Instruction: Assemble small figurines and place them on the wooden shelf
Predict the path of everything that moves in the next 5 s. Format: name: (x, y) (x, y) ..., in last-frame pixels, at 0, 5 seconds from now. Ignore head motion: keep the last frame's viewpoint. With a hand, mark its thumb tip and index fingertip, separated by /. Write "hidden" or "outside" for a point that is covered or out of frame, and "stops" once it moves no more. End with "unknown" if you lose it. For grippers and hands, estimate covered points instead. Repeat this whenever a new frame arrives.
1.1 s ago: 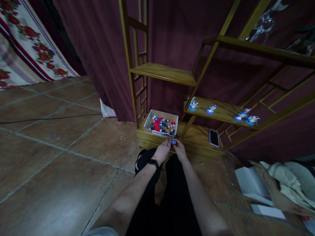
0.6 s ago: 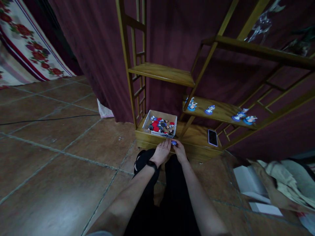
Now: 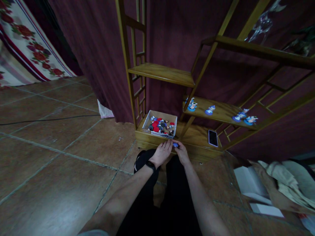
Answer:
purple-based duck figurine: (175, 145) (233, 107)
right hand: (175, 148)/(173, 141) (235, 104)/(234, 102)

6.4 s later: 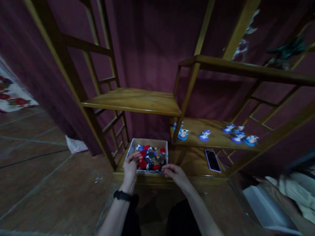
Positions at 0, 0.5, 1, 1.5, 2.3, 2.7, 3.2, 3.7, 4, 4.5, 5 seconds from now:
left hand: (139, 156)/(140, 154) (127, 151)/(126, 147) (125, 147)/(124, 144) (125, 147)/(124, 144) (128, 146)/(127, 142) (136, 147)/(136, 144) (137, 147)/(137, 143) (141, 148)/(141, 145) (153, 153)/(151, 149) (151, 153)/(148, 152) (151, 150)/(148, 152)
right hand: (164, 170)/(161, 169) (155, 155)/(153, 155) (141, 158)/(138, 153) (151, 152)/(148, 152) (143, 153)/(143, 150) (160, 145)/(157, 146) (155, 152)/(154, 152) (153, 151)/(154, 150) (155, 151)/(156, 150) (158, 145)/(158, 145) (155, 148)/(155, 146)

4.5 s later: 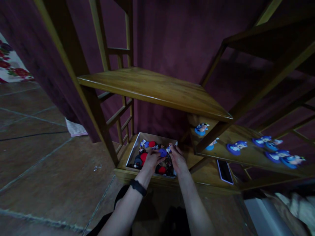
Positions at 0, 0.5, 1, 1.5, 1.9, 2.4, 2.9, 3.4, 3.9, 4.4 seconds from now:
purple-based duck figurine: (164, 152) (161, 152) (158, 153) (156, 154) (157, 153) (153, 154) (154, 151) (158, 149) (160, 150) (163, 147)
small white and purple figurine head: (170, 148) (167, 148) (166, 147) (164, 149) (165, 150) (161, 151) (159, 149) (160, 147) (163, 149) (165, 146)
left hand: (162, 154)/(158, 151) (162, 150)/(159, 152) (161, 149)/(160, 152) (159, 149)/(156, 153) (160, 151)/(160, 154) (155, 151)/(154, 155) (155, 150)/(154, 153) (158, 152)/(155, 149) (162, 153)/(158, 147) (163, 151)/(162, 144)
right hand: (172, 146)/(170, 144) (167, 148)/(167, 145) (166, 149)/(166, 146) (163, 151)/(163, 148) (164, 151)/(164, 148) (161, 153)/(160, 149) (159, 151)/(158, 146) (161, 152)/(159, 147) (162, 153)/(161, 147) (164, 150)/(164, 145)

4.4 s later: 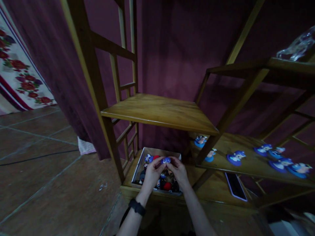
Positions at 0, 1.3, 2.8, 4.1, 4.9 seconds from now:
purple-based duck figurine: (166, 161) (165, 166) stops
left hand: (167, 165)/(166, 158) (162, 164)/(161, 164) (164, 166)/(161, 164) (165, 167)/(163, 167) (164, 168)/(162, 167)
right hand: (168, 164)/(168, 159) (169, 164)/(168, 163) (166, 165)/(166, 164) stops

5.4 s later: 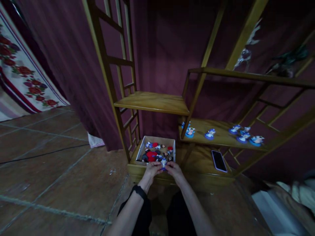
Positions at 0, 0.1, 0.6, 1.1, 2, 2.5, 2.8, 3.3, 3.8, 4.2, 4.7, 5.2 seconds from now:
purple-based duck figurine: (163, 166) (163, 175) (166, 185) (166, 189) (167, 186) stops
small white and purple figurine head: (163, 161) (163, 170) (166, 179) (165, 182) (166, 180) stops
left hand: (163, 166)/(161, 164) (164, 174)/(162, 173) (168, 187)/(166, 184) (168, 190)/(166, 189) (170, 185)/(165, 185) (169, 184)/(167, 183) (169, 185)/(167, 183) (170, 185)/(168, 183) (170, 183)/(168, 181) (171, 184)/(168, 184) stops
right hand: (164, 166)/(166, 167) (165, 175)/(166, 175) (168, 187)/(167, 184) (166, 191)/(166, 189) (166, 186)/(166, 185) (168, 186)/(167, 184) (167, 186)/(166, 185) (166, 186)/(166, 186) (167, 183)/(166, 183) (166, 185)/(166, 184) (165, 186)/(167, 186) (167, 184)/(168, 185)

